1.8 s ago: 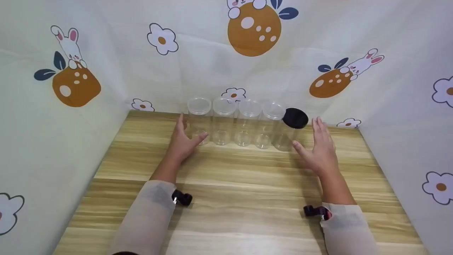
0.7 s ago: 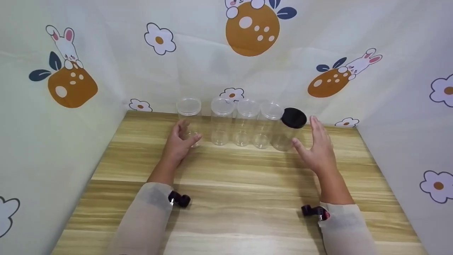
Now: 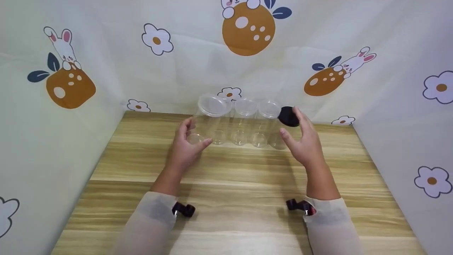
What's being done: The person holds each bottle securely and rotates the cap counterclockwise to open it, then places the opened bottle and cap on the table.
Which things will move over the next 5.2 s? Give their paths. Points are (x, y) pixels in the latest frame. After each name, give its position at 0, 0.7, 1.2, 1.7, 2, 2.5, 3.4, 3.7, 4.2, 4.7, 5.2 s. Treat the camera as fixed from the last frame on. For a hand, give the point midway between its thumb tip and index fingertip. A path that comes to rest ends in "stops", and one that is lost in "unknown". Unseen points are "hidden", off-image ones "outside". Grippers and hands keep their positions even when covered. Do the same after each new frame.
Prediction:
clear plastic bottle: (205, 125) (232, 130) (238, 134) stops
clear plastic screw cap: (213, 106) (247, 112) (257, 121) (259, 129) (258, 129) (256, 129) stops
left hand: (200, 130) (226, 135) (230, 140) (229, 144) stops
right hand: (285, 120) (268, 119) (254, 123) (251, 129) (251, 130) (251, 135) (250, 132) (251, 134) (253, 127) (251, 130) (251, 132)

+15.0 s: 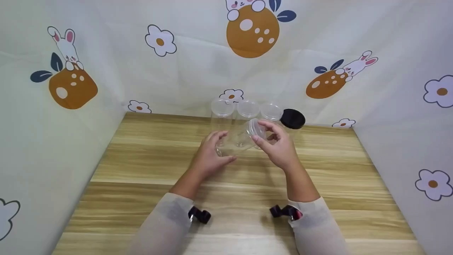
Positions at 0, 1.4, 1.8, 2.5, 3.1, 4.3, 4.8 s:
clear plastic bottle: (236, 140) (178, 114) (174, 108) (170, 107) stops
clear plastic screw cap: (258, 130) (326, 123) (310, 131) (304, 139) stops
left hand: (229, 146) (176, 119) (173, 116) (168, 117) (162, 119) (191, 135) (211, 134)
right hand: (253, 132) (321, 122) (310, 130) (304, 141) (303, 141) (310, 120) (298, 115)

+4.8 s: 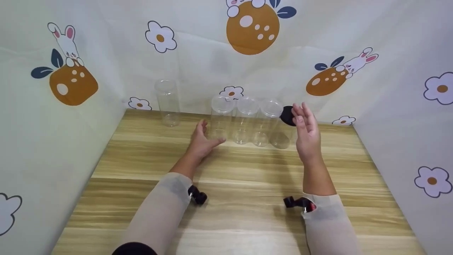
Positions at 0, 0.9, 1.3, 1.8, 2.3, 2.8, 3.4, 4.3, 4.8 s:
clear plastic bottle: (221, 124) (218, 122) (226, 125) (236, 129) (238, 132) stops
clear plastic screw cap: (223, 104) (225, 103) (238, 105) (255, 111) (260, 119) (259, 119) (258, 118) (258, 119) (260, 120)
left hand: (211, 131) (216, 127) (221, 129) (230, 133) (231, 137) stops
right hand: (298, 112) (292, 113) (287, 111) (271, 112) (256, 121) (255, 123) (256, 122) (257, 124) (258, 120)

